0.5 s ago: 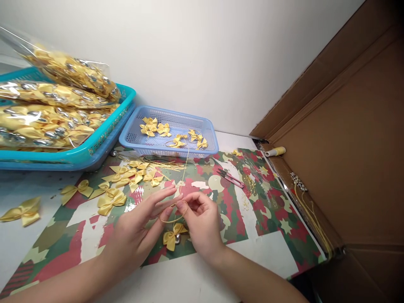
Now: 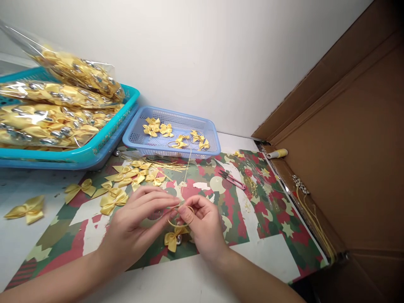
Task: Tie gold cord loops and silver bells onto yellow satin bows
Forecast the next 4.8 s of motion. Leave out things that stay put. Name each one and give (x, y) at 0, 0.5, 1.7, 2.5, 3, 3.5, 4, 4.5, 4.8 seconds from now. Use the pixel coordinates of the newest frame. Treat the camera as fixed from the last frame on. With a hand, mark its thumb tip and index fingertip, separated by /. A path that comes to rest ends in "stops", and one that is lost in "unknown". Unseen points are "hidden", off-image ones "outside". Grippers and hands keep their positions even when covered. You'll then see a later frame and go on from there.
yellow satin bow with silver bell: (175, 237) (175, 237) (175, 237) (175, 237) (175, 237) (176, 235) (177, 230) (178, 224) (178, 218)
gold cord loop: (181, 216) (183, 221) (175, 213) (175, 217) (177, 225) (183, 219) (181, 233) (181, 227) (181, 223)
left hand: (172, 210)/(180, 207) (171, 213)/(180, 216) (175, 206)/(176, 213) (176, 209)/(177, 216) (165, 218)/(177, 222) (174, 240)/(166, 231) (171, 228)/(166, 238) (173, 224)/(174, 226) (173, 219)/(178, 213)
right hand: (174, 207)/(183, 211) (178, 210)/(182, 215) (177, 211)/(177, 217) (177, 211)/(174, 217) (169, 222)/(176, 225) (186, 220)/(186, 224) (179, 229)/(178, 233) (179, 222)/(179, 228) (181, 217)/(182, 224)

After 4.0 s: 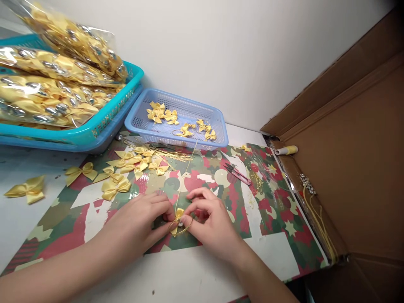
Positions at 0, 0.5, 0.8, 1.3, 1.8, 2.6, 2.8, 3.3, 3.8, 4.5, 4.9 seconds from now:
yellow satin bow with silver bell: (179, 221) (180, 215) (180, 210) (180, 204) (181, 204) (184, 202) (183, 201) (183, 201) (184, 198) stops
gold cord loop: (183, 224) (183, 218) (183, 214) (183, 214) (180, 216) (186, 212) (188, 214) (189, 208) stops
left hand: (173, 217)/(167, 227) (174, 214)/(175, 217) (175, 210)/(180, 204) (182, 209)/(183, 206) (184, 211)/(182, 208) (173, 207)/(182, 208) (169, 207)/(183, 210) (176, 208)/(179, 199) (185, 205)/(186, 199) (176, 201)/(179, 206) (175, 201)/(182, 205)
right hand: (181, 220)/(180, 224) (181, 213)/(181, 219) (184, 208)/(184, 215) (185, 208)/(182, 213) (186, 208)/(182, 215) (186, 205)/(185, 213) (187, 205)/(186, 213) (188, 203)/(186, 211) stops

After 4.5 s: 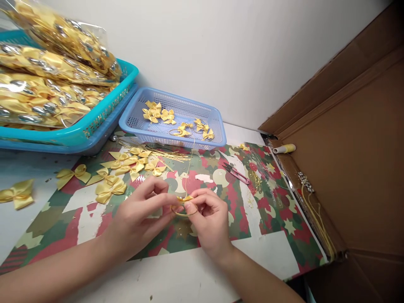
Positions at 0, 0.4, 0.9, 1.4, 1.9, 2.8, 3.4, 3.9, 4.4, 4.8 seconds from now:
yellow satin bow with silver bell: (183, 199) (183, 200) (184, 198) (184, 199) (178, 201) (172, 188) (169, 186) (169, 175) (144, 258) outside
gold cord loop: (185, 209) (185, 209) (182, 206) (182, 208) (174, 206) (163, 193) (161, 190) (155, 175) (97, 245) outside
thin gold thread: (188, 167) (188, 167) (188, 167) (188, 167) (186, 175) (202, 195) (234, 198) (224, 218) (207, 217) (191, 216)
left hand: (173, 203)/(177, 208) (173, 203)/(180, 207) (181, 203)/(181, 207) (182, 204)/(180, 207) (179, 205)/(174, 202) (176, 188)/(156, 185) (172, 185)/(158, 183) (168, 172)/(152, 166) (112, 277)/(134, 208) unknown
right hand: (185, 204)/(184, 212) (184, 205)/(183, 211) (184, 202)/(183, 209) (183, 203)/(184, 211) (183, 211)/(176, 210) (249, 200)/(239, 213) (385, 216)/(376, 226) unknown

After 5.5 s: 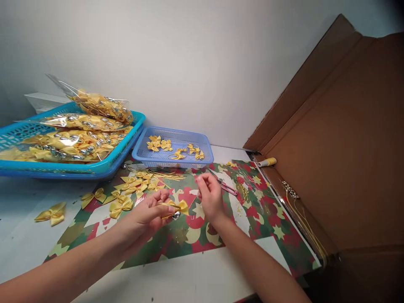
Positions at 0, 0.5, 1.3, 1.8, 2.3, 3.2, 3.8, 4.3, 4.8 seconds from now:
yellow satin bow with silver bell: (177, 208) (179, 193) (179, 196) (180, 199) stops
gold cord loop: (163, 211) (170, 195) (170, 197) (171, 199) (171, 199) (170, 206) (170, 207) (171, 199) (170, 198)
thin gold thread: (191, 195) (184, 204) (185, 204) (186, 205) hidden hidden hidden hidden hidden
left hand: (179, 210)/(164, 200) (179, 194)/(169, 186) (179, 197)/(171, 189) (180, 199)/(172, 192) (180, 199)/(175, 193) (181, 197)/(163, 197) (181, 199)/(165, 198) (179, 200)/(171, 202) (178, 200)/(176, 195)
right hand: (200, 176)/(199, 183) (194, 200)/(191, 207) (194, 200)/(192, 209) (194, 200)/(192, 211) (193, 198)/(189, 206) stops

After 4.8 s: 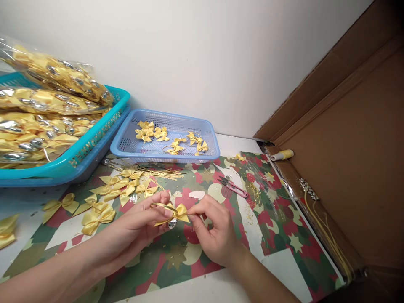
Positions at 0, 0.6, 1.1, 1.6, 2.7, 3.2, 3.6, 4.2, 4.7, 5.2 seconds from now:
left hand: (172, 212)/(170, 205) (173, 208)/(169, 196) (176, 211)/(169, 199) (176, 210)/(166, 205) (177, 206)/(159, 212) (180, 206)/(161, 208) (181, 211)/(161, 209) (178, 207)/(156, 209) (181, 206)/(160, 207) (178, 206)/(158, 210)

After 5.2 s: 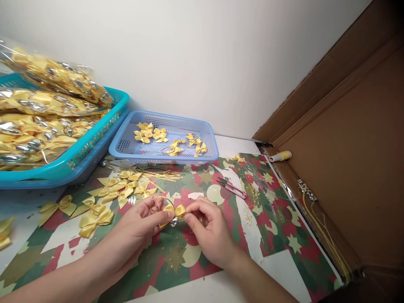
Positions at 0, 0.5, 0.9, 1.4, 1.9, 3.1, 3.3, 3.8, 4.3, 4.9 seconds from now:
gold cord loop: (163, 204) (163, 207) (162, 204) (162, 209) (159, 214) (161, 208) (162, 207) (166, 205) (163, 206) (158, 196)
left hand: (177, 208)/(157, 212) (180, 210)/(168, 198) (179, 210)/(165, 201) (178, 210)/(159, 205) (178, 208)/(154, 212) (177, 212)/(162, 208) (177, 212)/(163, 206) (181, 215)/(164, 206) (177, 210)/(159, 205) (177, 217)/(159, 217)
right hand: (187, 214)/(184, 222) (184, 215)/(184, 219) (181, 215)/(185, 220) (189, 215)/(187, 225) (192, 214)/(188, 226) (184, 216)/(180, 221) (179, 216)/(180, 219) (176, 215)/(179, 217) (183, 211)/(181, 215) (191, 214)/(179, 217)

